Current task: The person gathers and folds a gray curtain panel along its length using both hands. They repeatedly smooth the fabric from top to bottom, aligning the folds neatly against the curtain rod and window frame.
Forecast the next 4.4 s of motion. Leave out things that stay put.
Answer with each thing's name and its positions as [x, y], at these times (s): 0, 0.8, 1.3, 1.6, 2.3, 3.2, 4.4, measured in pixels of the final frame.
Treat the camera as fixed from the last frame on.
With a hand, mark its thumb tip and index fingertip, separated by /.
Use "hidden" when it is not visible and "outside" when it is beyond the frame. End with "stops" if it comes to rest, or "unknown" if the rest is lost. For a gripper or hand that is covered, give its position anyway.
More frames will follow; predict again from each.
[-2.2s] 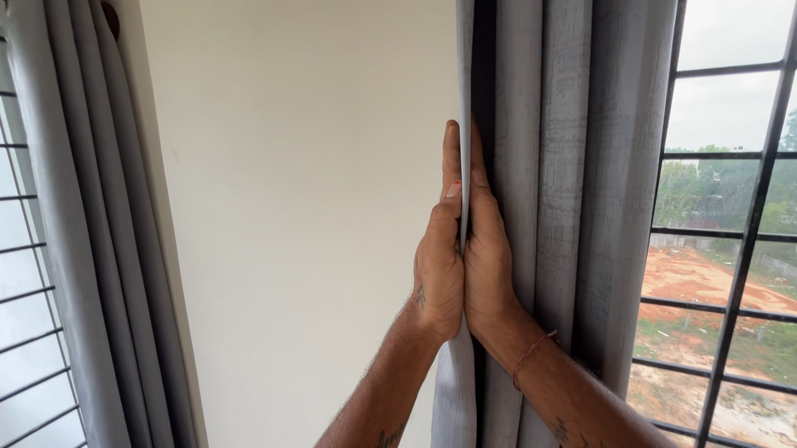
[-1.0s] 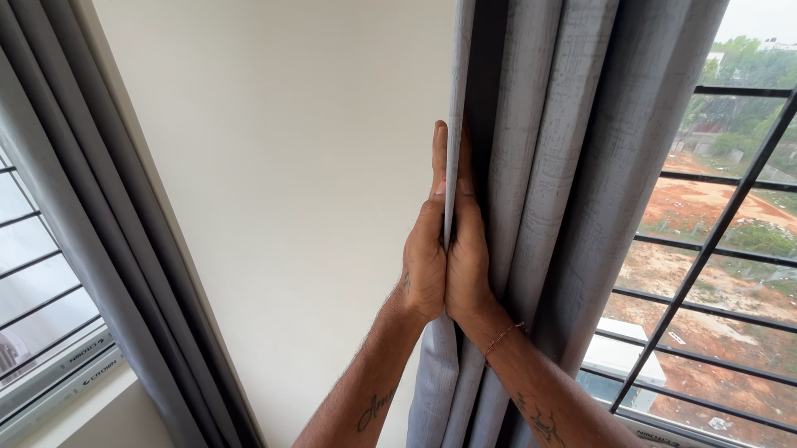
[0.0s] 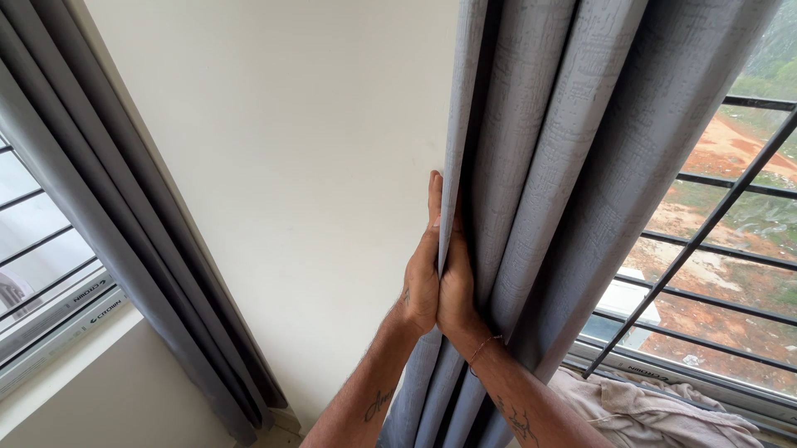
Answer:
gray curtain panel: [548, 187] [561, 224] [570, 258] [570, 265] [573, 289] hidden hidden
left hand: [430, 221]/[440, 202] [432, 292]/[435, 267] [443, 310]/[442, 285] [443, 321]/[444, 294] [432, 364]/[430, 346] unknown
right hand: [451, 236]/[438, 205] [450, 311]/[438, 291] [455, 331]/[445, 315] [456, 343]/[442, 331] [450, 382]/[444, 370] unknown

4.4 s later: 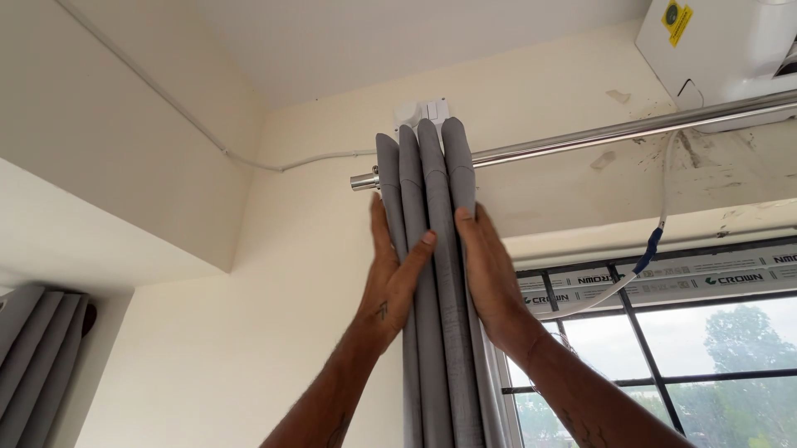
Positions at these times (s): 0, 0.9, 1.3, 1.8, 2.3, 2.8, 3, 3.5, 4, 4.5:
gray curtain panel: [440, 311] [440, 339] [441, 345] [424, 331] [423, 326] [427, 333] [423, 340] [427, 362] [431, 385] [438, 424]
left hand: [431, 233]/[379, 195] [453, 296]/[397, 223] [394, 351]/[368, 249] [417, 419]/[426, 362] [408, 439]/[405, 424] [420, 431]/[413, 434] [419, 434]/[411, 437] outside outside outside
right hand: [454, 216]/[470, 204] [400, 245]/[407, 206] [402, 304]/[403, 287] [392, 276]/[406, 282] [388, 232]/[406, 238] [389, 239]/[409, 242] [389, 256]/[406, 249] [390, 263]/[410, 279] [380, 288]/[411, 314] [389, 325]/[417, 349]

